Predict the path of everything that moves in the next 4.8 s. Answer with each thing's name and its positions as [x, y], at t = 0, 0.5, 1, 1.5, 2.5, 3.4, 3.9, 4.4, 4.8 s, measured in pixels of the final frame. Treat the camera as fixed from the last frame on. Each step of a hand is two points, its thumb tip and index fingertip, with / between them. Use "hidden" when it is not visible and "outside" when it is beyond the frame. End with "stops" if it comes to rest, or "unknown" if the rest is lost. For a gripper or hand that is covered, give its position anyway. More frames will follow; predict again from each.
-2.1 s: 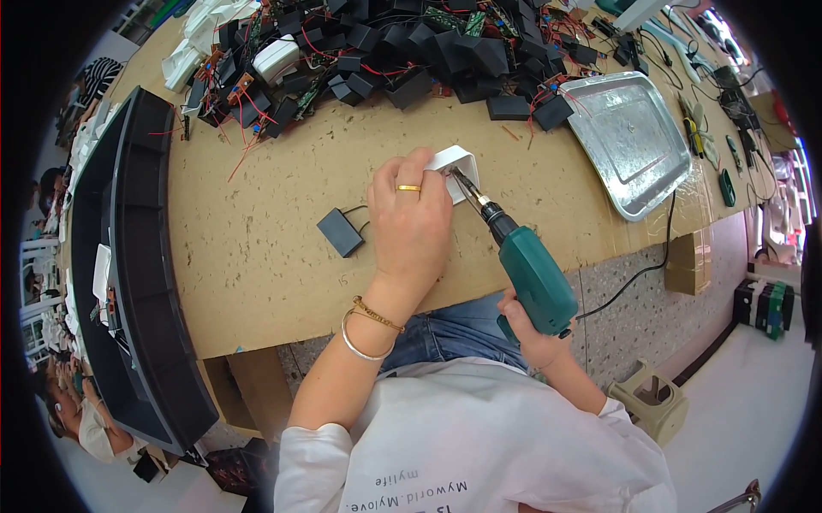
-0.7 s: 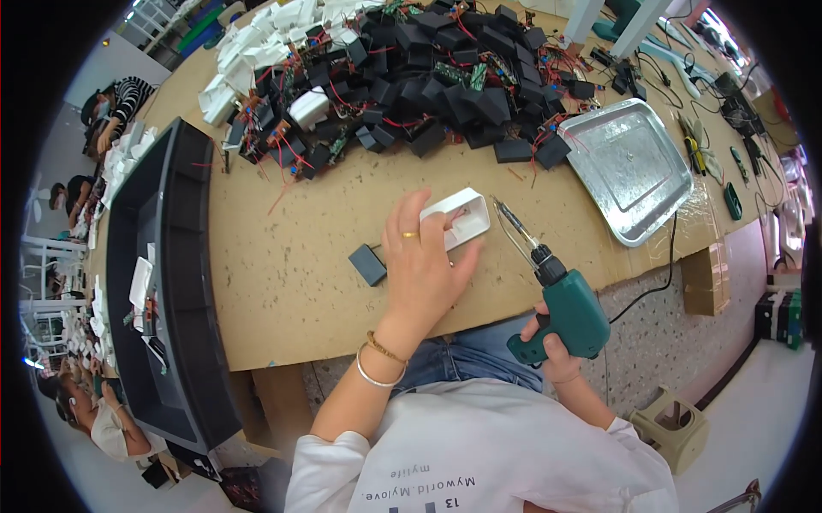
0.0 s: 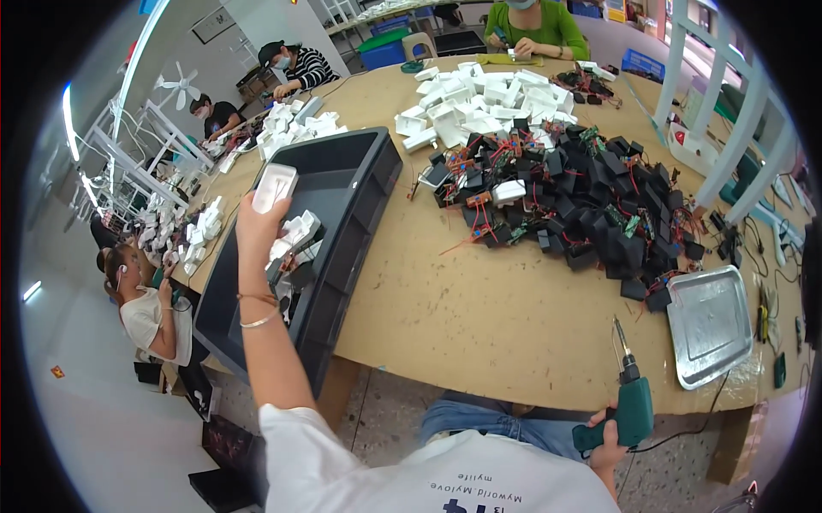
green soldering gun: [632, 404] [631, 411] [629, 407] [637, 395] [630, 397] [633, 396] [610, 396] [626, 383] [659, 375]
white plastic case: [275, 189] [294, 231] stops
white plastic case: hidden [412, 116] [405, 114] [555, 311] [542, 296] stops
black capacitor with wired circuit board: hidden hidden hidden hidden [434, 204] [487, 314] [515, 380] hidden hidden
left hand: [287, 198]/[268, 192] [409, 135]/[406, 128] [424, 137]/[415, 139] [544, 338]/[564, 287] [420, 189]/[438, 191] [463, 300]/[489, 284] [520, 306]/[534, 307] [566, 365]/[572, 377] [561, 387]/[545, 413]
right hand: [610, 422]/[614, 400] [604, 428]/[610, 410] [603, 424]/[610, 405] [615, 414]/[617, 394] [606, 415]/[612, 393] [608, 415]/[614, 393] [544, 408]/[576, 377] [568, 387]/[583, 376] [595, 376]/[629, 352]

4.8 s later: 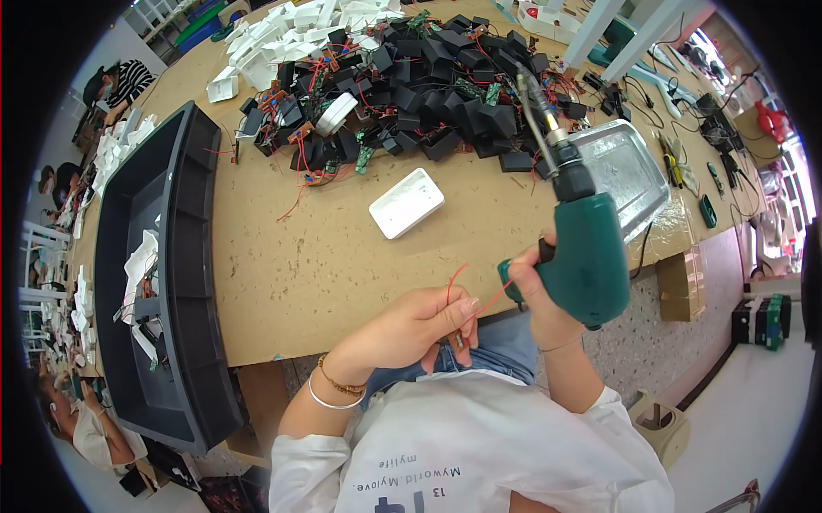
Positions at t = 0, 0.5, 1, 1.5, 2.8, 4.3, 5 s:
green soldering gun: [586, 244] [559, 237] [557, 231] [566, 249] [563, 299] [538, 305] [544, 310]
white plastic case: [407, 203] [407, 203] [407, 203] [430, 216] [450, 223] [458, 226] [462, 226]
black capacitor with wired circuit board: hidden hidden hidden [327, 245] [350, 248] stops
left hand: [472, 297]/[467, 333] [493, 327]/[484, 354] [404, 276]/[407, 269] [420, 231]/[413, 228] [441, 243]/[435, 240] [444, 239]/[446, 232] [451, 242]/[449, 236]
right hand: [507, 269]/[537, 229] [491, 291]/[507, 237] [495, 270]/[509, 225] [515, 273]/[520, 266] [546, 327]/[535, 294] [517, 332]/[520, 312] [519, 337]/[523, 312]

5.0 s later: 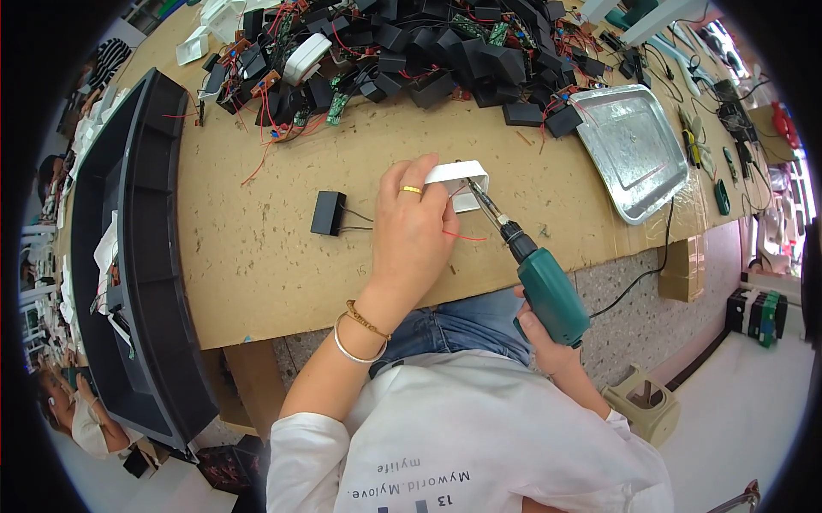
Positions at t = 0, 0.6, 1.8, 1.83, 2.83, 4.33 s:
green soldering gun: [546, 287] [542, 284] [540, 281] [540, 281] [533, 271] [538, 267]
right hand: [516, 317]/[522, 288] [515, 315]/[522, 288] [512, 309]/[520, 286] [512, 308]/[520, 286] [510, 302]/[518, 284] [513, 300]/[518, 282]

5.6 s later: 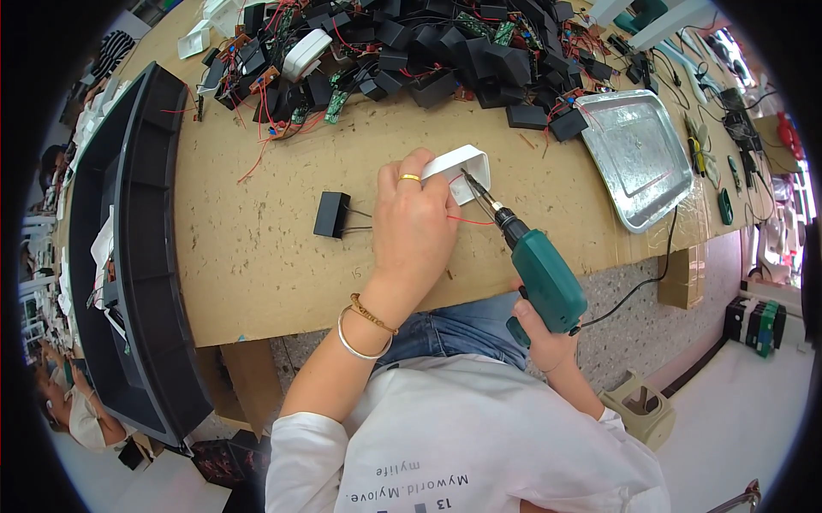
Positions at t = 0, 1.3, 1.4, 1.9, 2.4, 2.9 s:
green soldering gun: [543, 273] [583, 297] [580, 303] [563, 303] [570, 301] [560, 296]
left hand: [441, 197]/[439, 192] [445, 195]/[439, 189] [443, 192]/[435, 188] [450, 193]/[443, 189] [464, 185]/[457, 188] [463, 194]/[459, 192]
right hand: [517, 305]/[519, 284] [549, 321]/[551, 279] [547, 327]/[551, 284] [533, 323]/[539, 292] [535, 324]/[543, 287] [531, 319]/[540, 282]

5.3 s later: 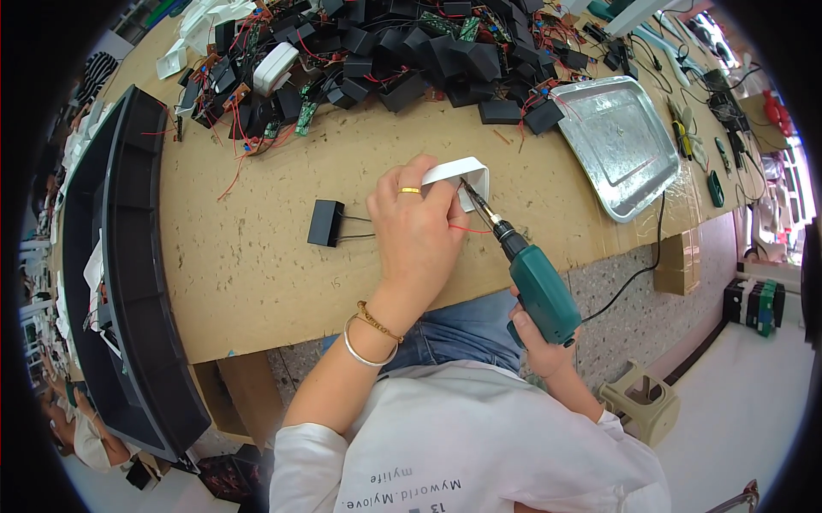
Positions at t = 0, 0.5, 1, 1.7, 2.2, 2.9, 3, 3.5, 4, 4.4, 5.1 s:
green soldering gun: [537, 286] [540, 284] [540, 285] [541, 287] [541, 286] [550, 290] [559, 290] [591, 283] [570, 288] [563, 279] [567, 279]
right hand: [513, 316]/[526, 279] [516, 314]/[524, 286] [514, 315]/[520, 292] [516, 317]/[521, 291] [516, 316]/[520, 294] [521, 320]/[530, 284] [531, 321]/[534, 286] [604, 314]/[570, 303] [547, 326]/[543, 285] [538, 316]/[539, 277] [543, 316]/[543, 276]

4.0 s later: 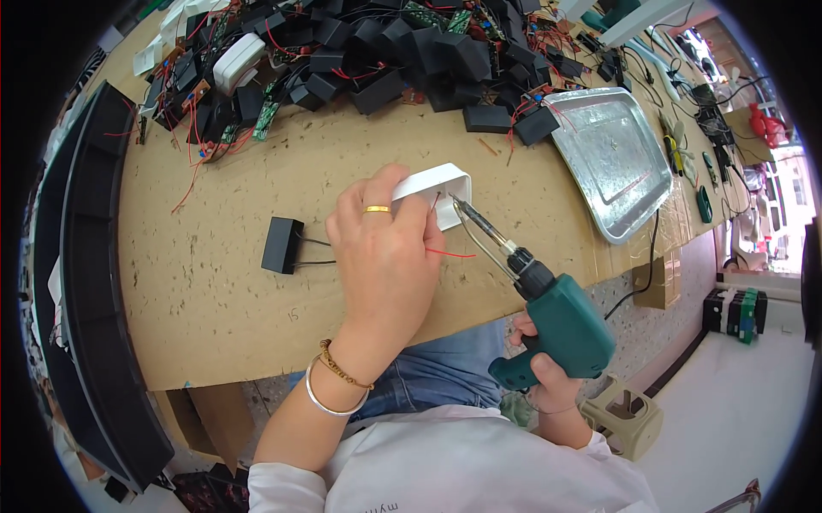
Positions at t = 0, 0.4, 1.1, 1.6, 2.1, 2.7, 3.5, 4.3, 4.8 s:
green soldering gun: [560, 319] [553, 309] [557, 309] [555, 307] [556, 309] [558, 309] [557, 304] [569, 314] [587, 321]
right hand: [535, 362]/[530, 316] [524, 350]/[525, 306] [530, 350]/[529, 305] [527, 350]/[528, 303] [528, 352]/[529, 304] [532, 351]/[529, 306] [530, 345]/[528, 302] [548, 355]/[537, 310] [569, 364]/[541, 308]

